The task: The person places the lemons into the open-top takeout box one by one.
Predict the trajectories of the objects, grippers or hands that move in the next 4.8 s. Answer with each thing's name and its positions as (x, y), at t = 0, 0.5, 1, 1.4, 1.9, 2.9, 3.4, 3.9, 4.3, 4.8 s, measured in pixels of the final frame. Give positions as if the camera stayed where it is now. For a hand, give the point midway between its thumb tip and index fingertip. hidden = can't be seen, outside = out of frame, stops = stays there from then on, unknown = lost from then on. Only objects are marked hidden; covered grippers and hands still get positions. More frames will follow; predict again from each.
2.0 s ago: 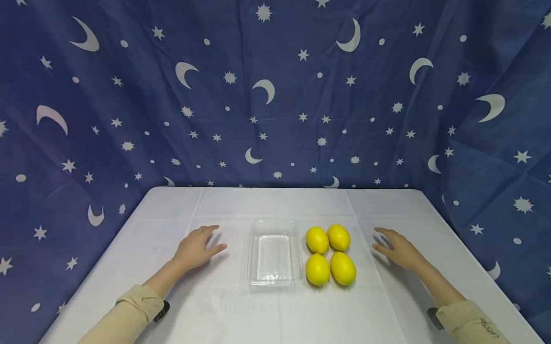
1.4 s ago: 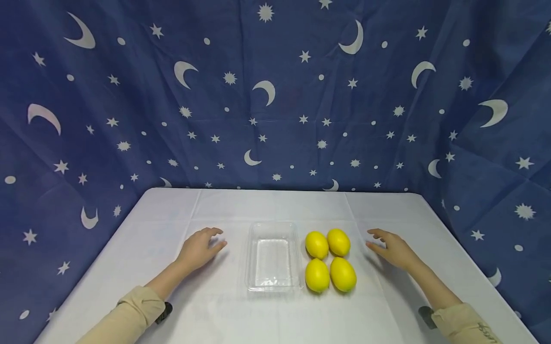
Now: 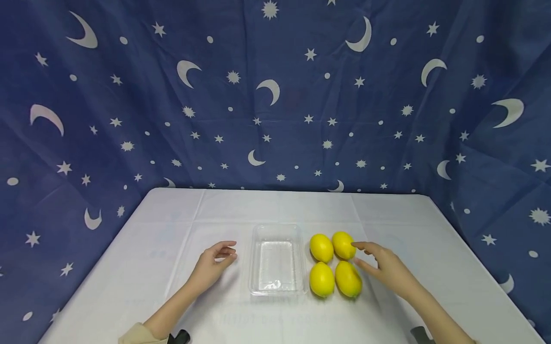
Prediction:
yellow lemon: (348, 279) (348, 279) (348, 279) (348, 279) (348, 281) (352, 276) (346, 266) (333, 255) (314, 249) (292, 242)
left hand: (236, 250) (242, 261) (247, 265) (250, 264) stops
right hand: (351, 253) (347, 263) (344, 269) (341, 272) (342, 273) (347, 268) (341, 257) (328, 246) (311, 240) (288, 233)

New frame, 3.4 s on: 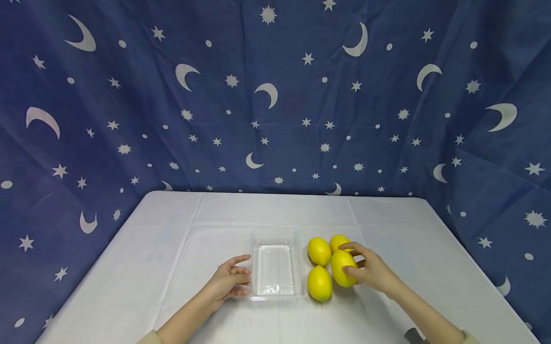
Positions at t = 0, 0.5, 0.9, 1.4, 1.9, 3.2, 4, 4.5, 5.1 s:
yellow lemon: (344, 269) (331, 258) (313, 252) (290, 245) (276, 243) (270, 251) stops
right hand: (340, 260) (327, 248) (309, 243) (286, 236) (270, 234) (262, 243) (266, 242) (271, 236) (284, 238)

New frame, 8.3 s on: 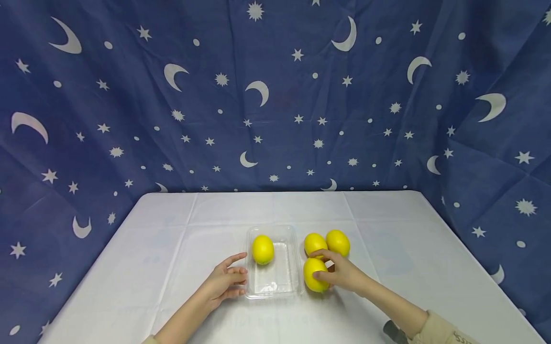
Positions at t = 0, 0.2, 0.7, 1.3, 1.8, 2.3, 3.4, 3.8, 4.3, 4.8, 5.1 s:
yellow lemon: (316, 275) (315, 271) (313, 264) (305, 257) (299, 248) (289, 240) (281, 239) (280, 243) stops
right hand: (309, 266) (309, 263) (309, 255) (301, 247) (296, 239) (285, 233) (274, 234) (272, 239) (272, 246) stops

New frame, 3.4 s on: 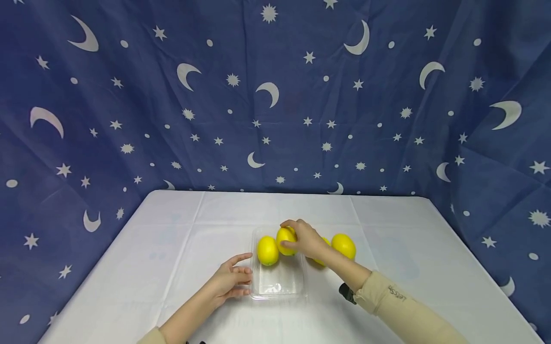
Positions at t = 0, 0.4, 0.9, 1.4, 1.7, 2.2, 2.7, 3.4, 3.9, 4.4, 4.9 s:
right hand: (280, 235) (278, 240) (278, 247) (278, 249) (279, 247) (285, 240) (303, 237) (326, 232) (340, 228) (341, 233) (341, 236)

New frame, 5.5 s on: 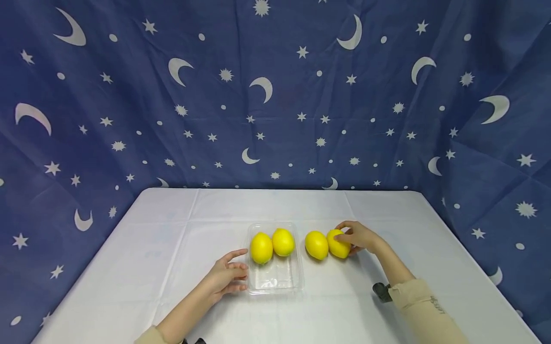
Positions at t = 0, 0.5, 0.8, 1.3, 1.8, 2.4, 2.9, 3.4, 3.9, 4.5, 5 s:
yellow lemon: (339, 244) (339, 245) (339, 244) (342, 245) (341, 245) (326, 247) (310, 248) (293, 248) (279, 255) (267, 266) (263, 271)
right hand: (334, 235) (336, 235) (338, 236) (340, 236) (339, 235) (325, 237) (309, 238) (294, 237) (279, 243) (265, 255) (261, 262)

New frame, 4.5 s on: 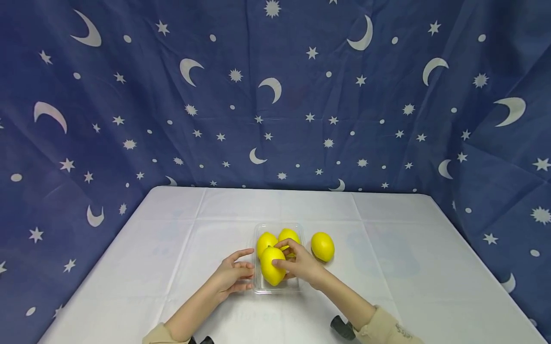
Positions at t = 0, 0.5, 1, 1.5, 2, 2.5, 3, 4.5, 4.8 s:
right hand: (272, 255) (268, 261) (266, 269) (266, 269) (269, 269) (273, 265) (277, 262) (310, 245) (317, 241)

